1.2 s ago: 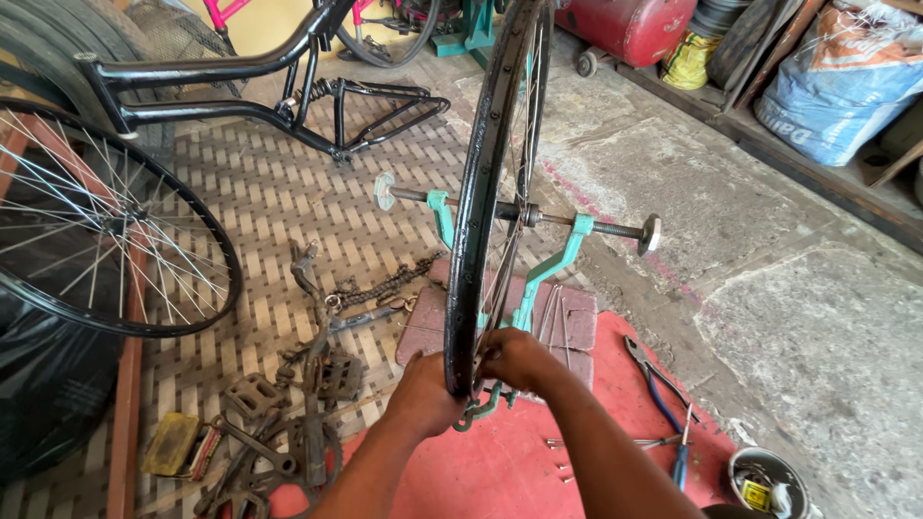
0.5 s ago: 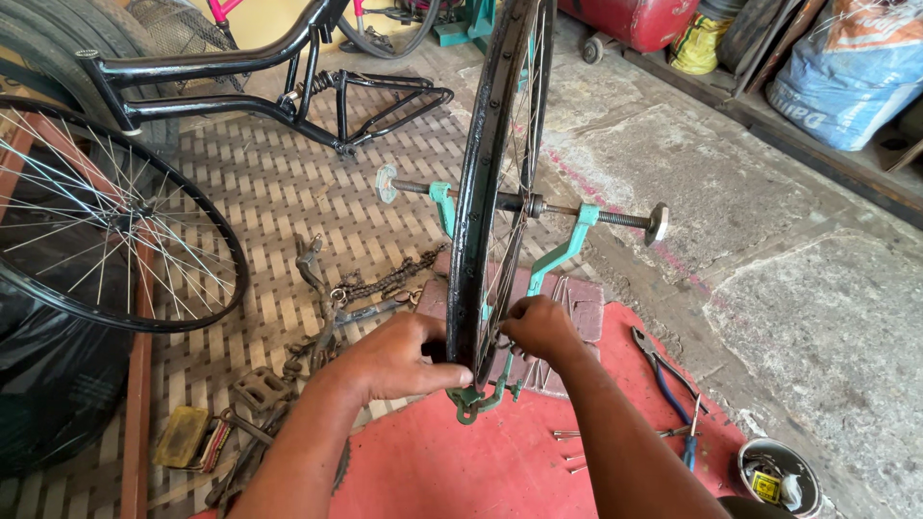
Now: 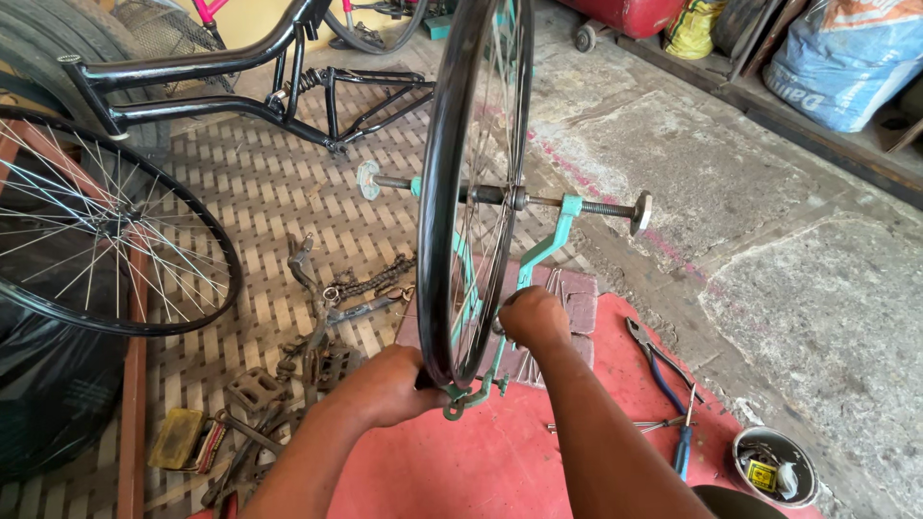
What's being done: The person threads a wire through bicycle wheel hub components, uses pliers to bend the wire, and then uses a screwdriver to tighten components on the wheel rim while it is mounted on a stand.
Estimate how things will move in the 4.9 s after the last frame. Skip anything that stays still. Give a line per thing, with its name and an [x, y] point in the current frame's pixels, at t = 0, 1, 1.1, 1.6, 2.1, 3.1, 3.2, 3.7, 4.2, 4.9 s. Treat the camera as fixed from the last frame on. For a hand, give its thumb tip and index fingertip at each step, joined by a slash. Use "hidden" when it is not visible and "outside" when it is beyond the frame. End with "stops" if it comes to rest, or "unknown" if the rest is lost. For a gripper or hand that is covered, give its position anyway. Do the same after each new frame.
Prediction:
left hand: [443, 405]/[441, 387] [419, 349]/[428, 341] [432, 334]/[442, 326] [472, 328]/[470, 321] [467, 311]/[465, 318] [445, 307]/[445, 299] [442, 305]/[444, 299] [452, 316]/[456, 319] [453, 315]/[449, 323] [453, 297]/[454, 318]
right hand: [512, 311]/[504, 316] [533, 287]/[527, 291] [526, 286]/[523, 293] [472, 304]/[486, 313] [471, 302]/[485, 312] [481, 271]/[470, 305] [480, 271]/[469, 306] [481, 293]/[488, 294] [501, 285]/[513, 297] [478, 277]/[482, 292]

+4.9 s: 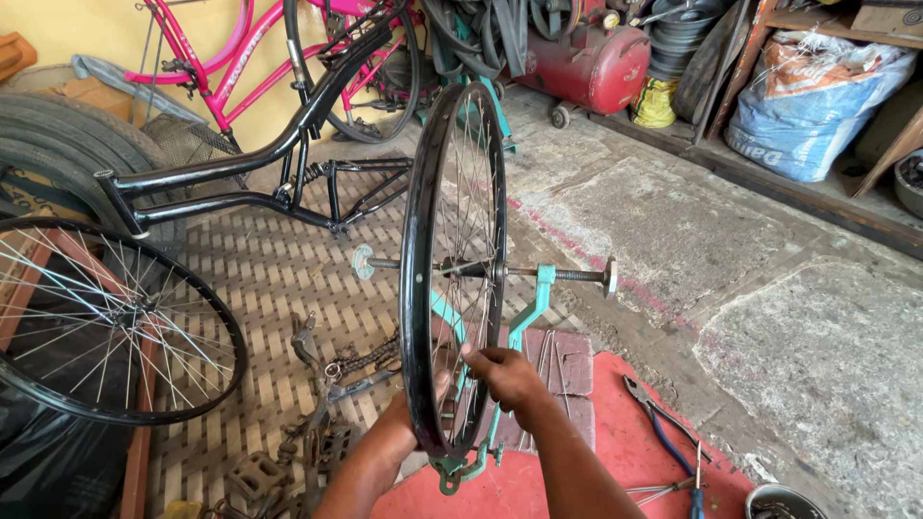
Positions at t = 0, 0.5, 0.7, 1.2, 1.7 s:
left hand: [442, 371]/[446, 392] [453, 389]/[441, 403] [450, 416]/[431, 411] [433, 359]/[450, 377] [456, 384]/[450, 390]
right hand: [466, 349]/[473, 362] [466, 363]/[479, 365] [487, 348]/[497, 350] [483, 324]/[476, 347] [478, 337]/[484, 352]

